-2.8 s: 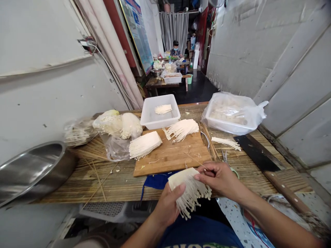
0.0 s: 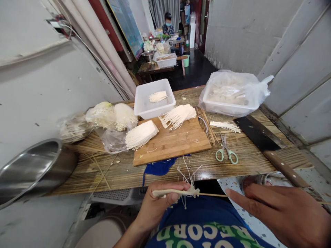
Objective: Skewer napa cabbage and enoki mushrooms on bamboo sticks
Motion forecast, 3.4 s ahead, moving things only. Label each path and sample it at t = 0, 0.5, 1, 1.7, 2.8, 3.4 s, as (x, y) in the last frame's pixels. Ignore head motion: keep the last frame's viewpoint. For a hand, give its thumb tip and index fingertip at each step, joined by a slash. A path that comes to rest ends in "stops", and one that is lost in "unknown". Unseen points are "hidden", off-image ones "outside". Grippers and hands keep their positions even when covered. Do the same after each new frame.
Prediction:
flat bunch of enoki mushrooms: (181, 192) (184, 197) (190, 212) (188, 218) stops
bamboo skewer: hidden hidden (211, 233) (214, 237) (212, 239) (211, 240)
left hand: (178, 194)/(183, 189) (183, 200)/(188, 195) (186, 228)/(193, 222) (185, 240)/(190, 235) (185, 241)/(192, 235) (186, 244)/(194, 235)

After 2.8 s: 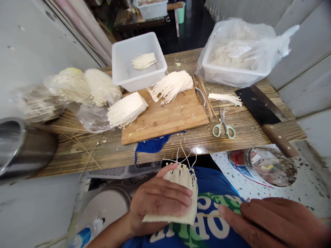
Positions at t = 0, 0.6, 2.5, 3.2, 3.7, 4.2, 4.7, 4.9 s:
flat bunch of enoki mushrooms: (182, 198) (182, 199) (180, 204) (179, 204) (180, 205) (181, 206) (179, 204) (181, 209)
bamboo skewer: (209, 216) (208, 216) hidden hidden (206, 217) (206, 212) (206, 207) hidden
left hand: (180, 221)/(189, 216) (182, 224)/(190, 216) (184, 232)/(191, 220) (187, 233)/(196, 221) (188, 232)/(198, 222) (188, 232)/(197, 221) (188, 217)/(194, 204) (189, 222)/(197, 212)

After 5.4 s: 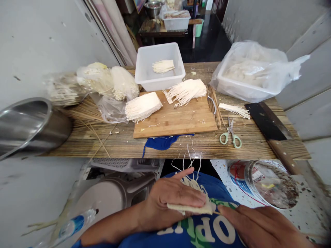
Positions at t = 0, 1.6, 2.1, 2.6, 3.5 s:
left hand: (200, 219)/(213, 208) (196, 208)/(206, 202) (197, 213)/(205, 205) (201, 219)/(208, 210) (200, 205)/(208, 197)
right hand: (248, 228)/(222, 210) (238, 226)/(214, 202) unknown

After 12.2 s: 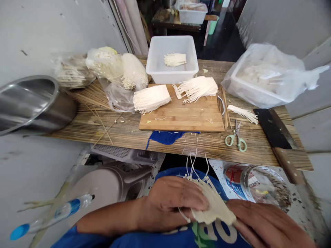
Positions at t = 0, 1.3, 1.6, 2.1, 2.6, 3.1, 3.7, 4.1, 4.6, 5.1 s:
flat bunch of enoki mushrooms: (211, 205) (207, 187) (205, 185) (208, 177) (208, 167) (218, 166) (220, 140) (218, 129) (234, 104) (266, 74)
bamboo skewer: hidden (223, 189) (222, 187) (227, 177) (228, 166) (231, 161) (249, 139) hidden hidden hidden
left hand: (203, 221)/(212, 213) (204, 189)/(210, 182) (205, 188)/(209, 185) (201, 169)/(207, 168) (205, 160)/(206, 149) (223, 156)/(215, 164) (237, 112)/(236, 100) (234, 122)/(231, 120) (198, 70)/(213, 89) (219, 149)/(222, 136)

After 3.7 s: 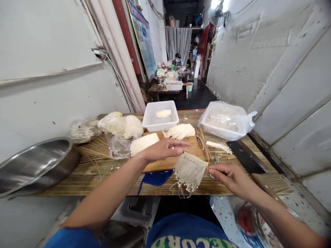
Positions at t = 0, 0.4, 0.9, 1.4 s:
flat bunch of enoki mushrooms: (190, 172) (188, 163) (188, 147) (194, 134)
left hand: (187, 153)/(192, 144) (193, 157)/(195, 155) (167, 132)/(181, 137) (185, 177)/(192, 168)
right hand: (208, 171)/(205, 178) (200, 161)/(201, 163) (201, 138)/(213, 144) (211, 124)/(228, 131)

